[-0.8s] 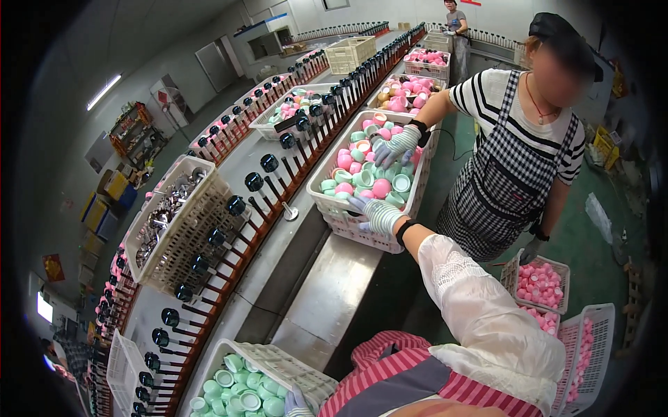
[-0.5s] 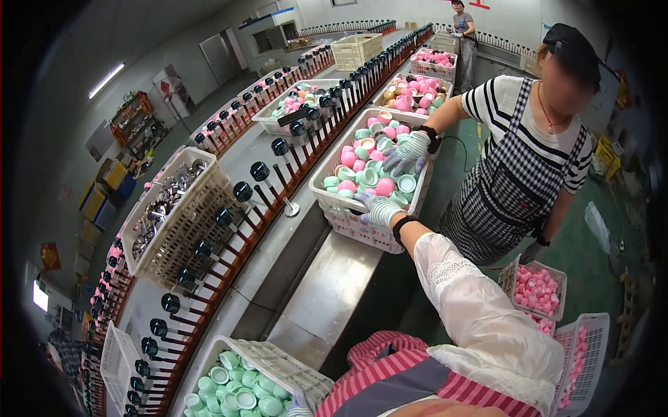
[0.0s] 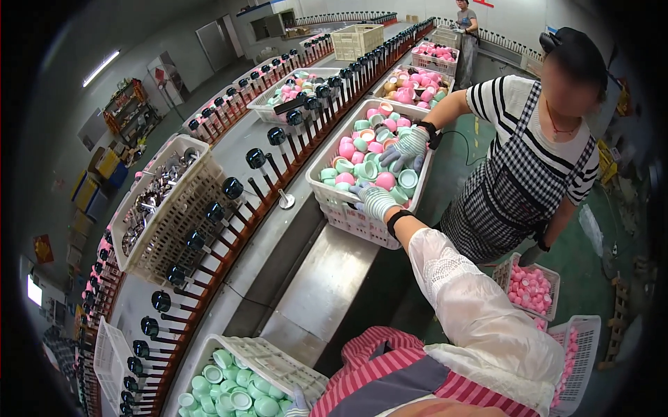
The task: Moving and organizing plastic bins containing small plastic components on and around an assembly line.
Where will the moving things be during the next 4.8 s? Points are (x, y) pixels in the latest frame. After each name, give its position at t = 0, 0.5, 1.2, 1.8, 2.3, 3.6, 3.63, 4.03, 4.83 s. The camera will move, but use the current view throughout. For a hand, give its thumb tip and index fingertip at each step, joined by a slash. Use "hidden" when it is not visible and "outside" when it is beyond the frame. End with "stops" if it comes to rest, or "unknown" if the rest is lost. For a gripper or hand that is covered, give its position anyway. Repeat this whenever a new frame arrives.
white bin of mint green caps: (242, 382) outside outside outside outside outside outside outside outside
white bin of pink and green caps: (373, 165) (347, 184) (389, 183) (387, 182) (388, 181) (387, 183) (387, 182) (386, 183) (403, 184)
left hand: (319, 386)/(306, 368) (324, 414)/(307, 404) (331, 412)/(311, 403) (330, 413)/(312, 402) (331, 412)/(313, 402) (335, 410)/(310, 398) (335, 409)/(311, 398) (332, 410)/(310, 399) (336, 409)/(317, 398)
right hand: (358, 207)/(353, 191) (336, 216)/(331, 204) (382, 202)/(369, 189) (381, 203)/(368, 191) (380, 201)/(371, 189) (379, 204)/(370, 190) (379, 204)/(370, 190) (379, 203)/(370, 189) (393, 205)/(386, 190)

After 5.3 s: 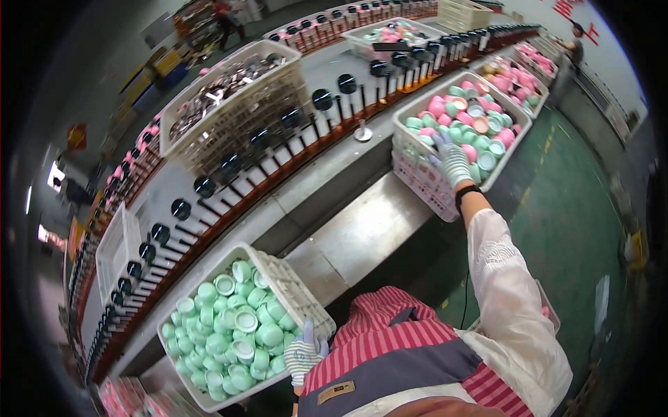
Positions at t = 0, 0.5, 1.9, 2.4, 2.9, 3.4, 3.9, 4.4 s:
white bin of mint green caps: (238, 328) (248, 316) (253, 320) (258, 371) (268, 377) (268, 377) (267, 385) (272, 382)
white bin of pink and green caps: (459, 138) (458, 127) (477, 125) (483, 151) (491, 160) stops
left hand: (322, 343)/(311, 323) (317, 337)/(304, 317) (303, 347)/(288, 353) (319, 347)/(309, 348) (328, 344)/(304, 341) (328, 344)/(304, 342) (327, 350)/(301, 347) (335, 343)/(310, 343)
right hand: (433, 158)/(434, 135) (424, 153)/(432, 142) (447, 182)/(446, 163) (470, 190)/(463, 177) (474, 189)/(467, 173) unknown

